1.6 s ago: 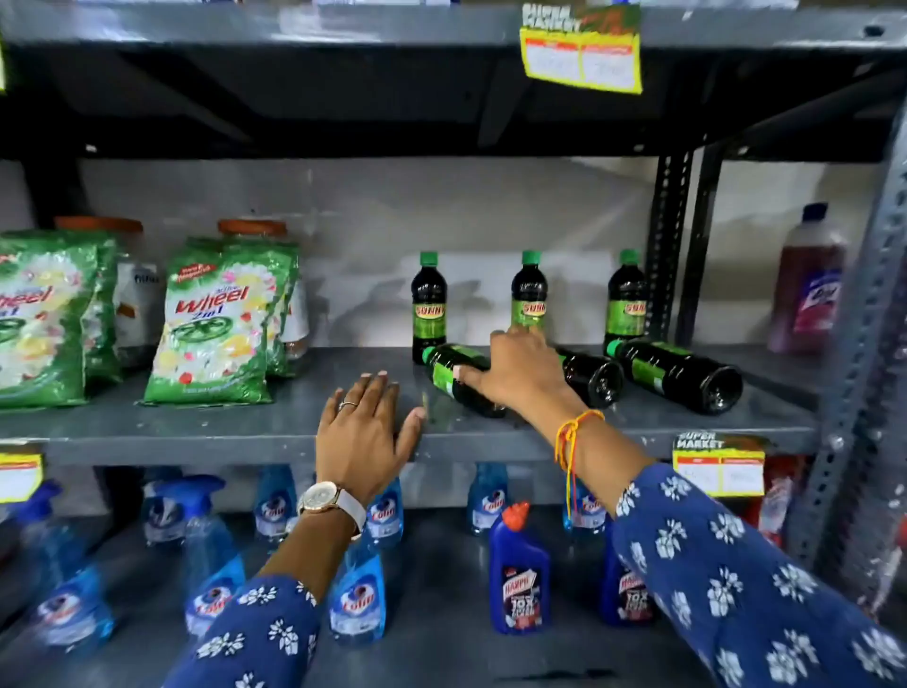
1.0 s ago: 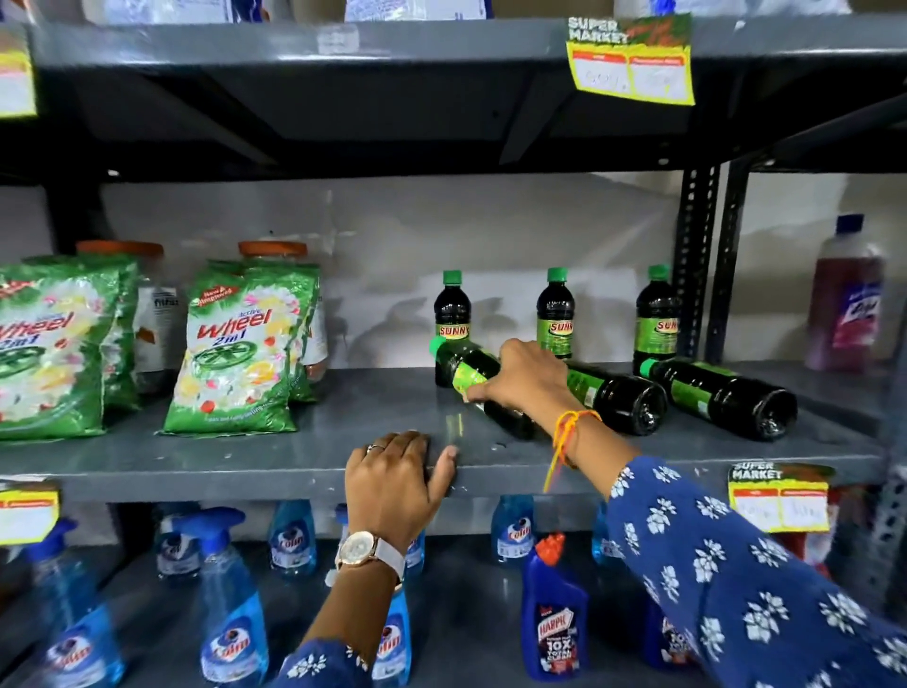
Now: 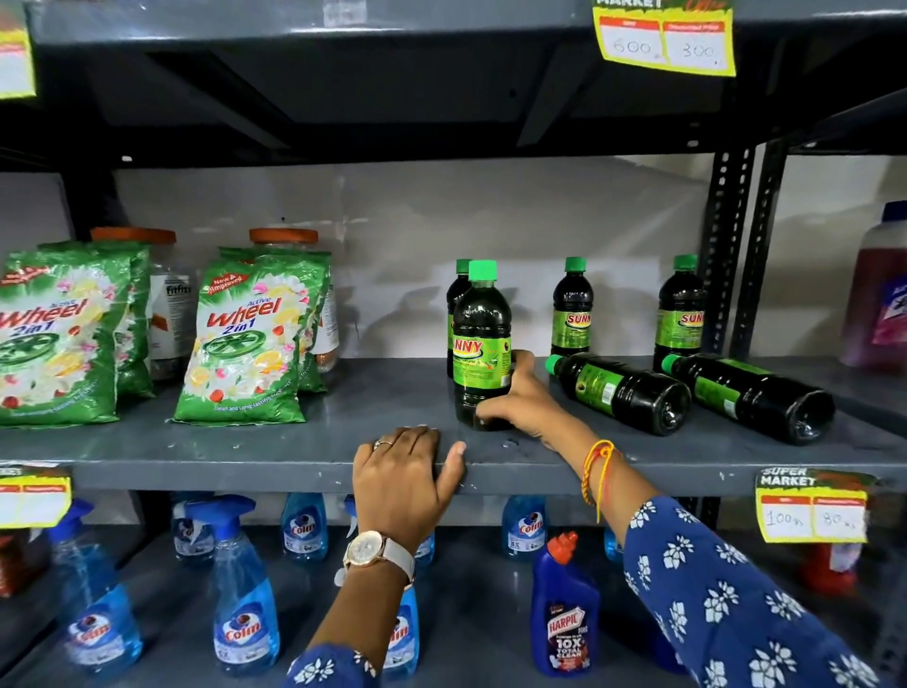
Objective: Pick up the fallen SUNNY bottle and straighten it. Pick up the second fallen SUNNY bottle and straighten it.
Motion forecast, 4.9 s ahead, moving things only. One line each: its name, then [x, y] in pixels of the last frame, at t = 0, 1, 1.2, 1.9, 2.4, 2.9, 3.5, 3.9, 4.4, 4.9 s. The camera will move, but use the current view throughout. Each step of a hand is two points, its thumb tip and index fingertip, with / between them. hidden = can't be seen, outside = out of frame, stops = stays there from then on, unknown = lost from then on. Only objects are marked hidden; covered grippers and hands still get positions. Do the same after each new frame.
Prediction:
dark SUNNY bottle with green cap: [619, 393] [619, 393] [619, 393] [619, 393] [583, 381] [609, 343] [598, 345] [601, 344] [605, 346] [632, 357]
left hand: [457, 445]/[434, 456] [452, 441]/[434, 452] [434, 437]/[434, 452] [512, 478]/[496, 434] [608, 453]/[569, 457] stops
right hand: [471, 412]/[501, 365] [465, 417]/[482, 389] [467, 432]/[486, 400] [543, 356]/[574, 331] [597, 392]/[611, 365] [604, 365]/[630, 343] [601, 399]/[621, 370] [601, 399]/[610, 370] [589, 406]/[605, 374] [617, 431]/[619, 394]

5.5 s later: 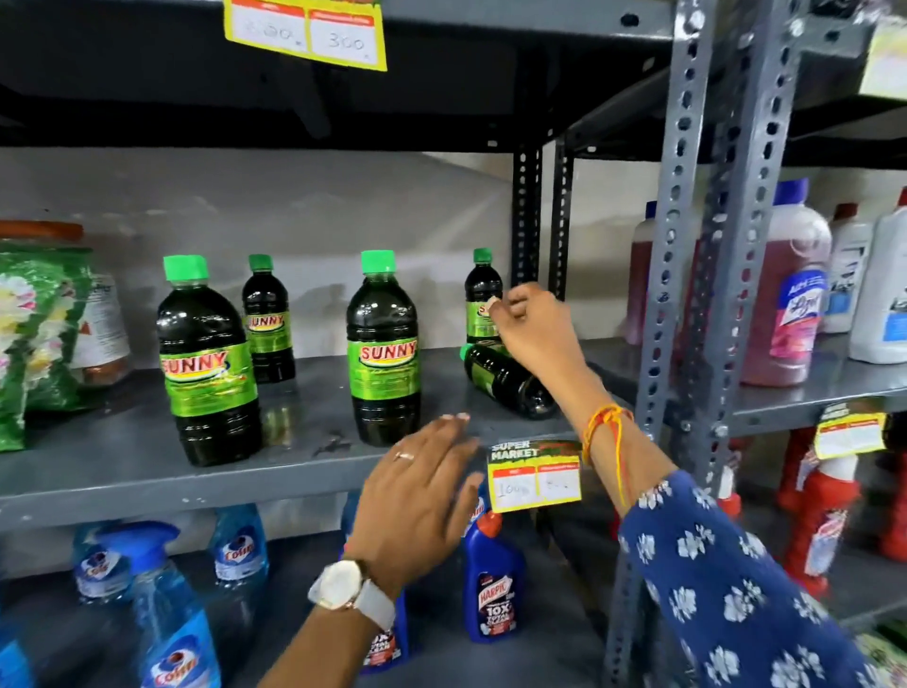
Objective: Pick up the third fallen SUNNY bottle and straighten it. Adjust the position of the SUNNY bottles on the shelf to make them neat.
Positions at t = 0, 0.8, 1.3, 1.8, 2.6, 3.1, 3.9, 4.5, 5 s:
dark SUNNY bottle with green cap: [507, 379] [512, 332] [519, 334] [508, 333] [508, 331] [528, 343] stops
left hand: [475, 469]/[469, 441] [491, 419]/[482, 427] [484, 433]/[479, 442] [485, 433]/[481, 443] [485, 436]/[479, 445] [498, 435]/[488, 448] [494, 419]/[486, 421] [279, 408]/[158, 380] [269, 404]/[168, 379]
right hand: [490, 302]/[503, 306] [493, 355]/[519, 328] [496, 378]/[528, 334] [499, 380]/[520, 341] [493, 376]/[518, 345] [516, 402]/[533, 362] [518, 408]/[539, 358] [346, 445]/[411, 385] [352, 435]/[415, 392]

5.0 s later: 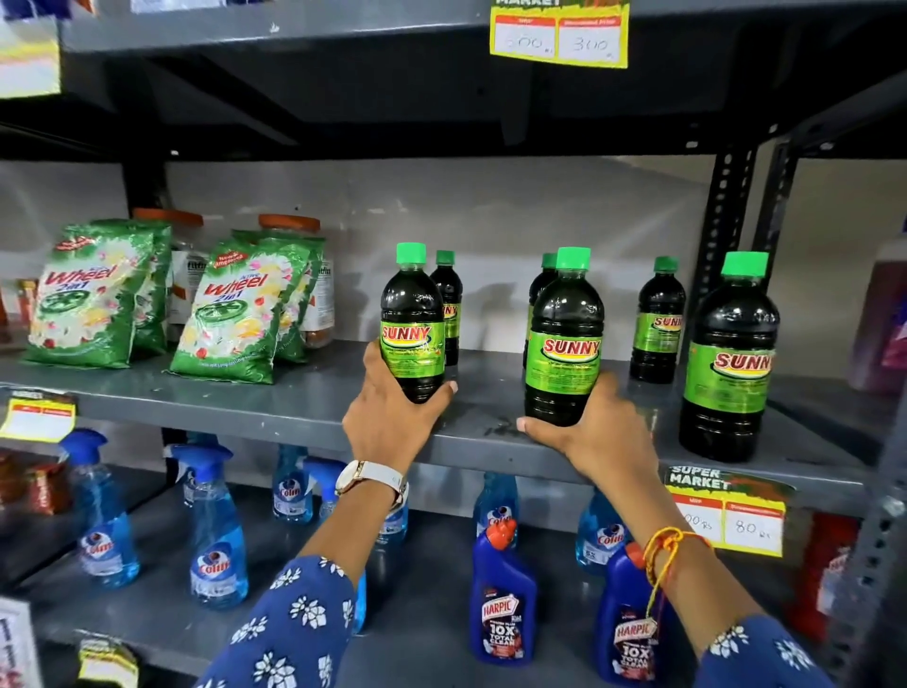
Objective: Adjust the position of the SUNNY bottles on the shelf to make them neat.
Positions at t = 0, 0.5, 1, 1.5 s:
left hand: [449, 379]/[377, 344] [451, 383]/[373, 351] [593, 394]/[493, 340] [601, 411]/[519, 396]
right hand: [520, 422]/[584, 393] [514, 426]/[584, 385] [707, 385]/[783, 337] [675, 434]/[705, 395]

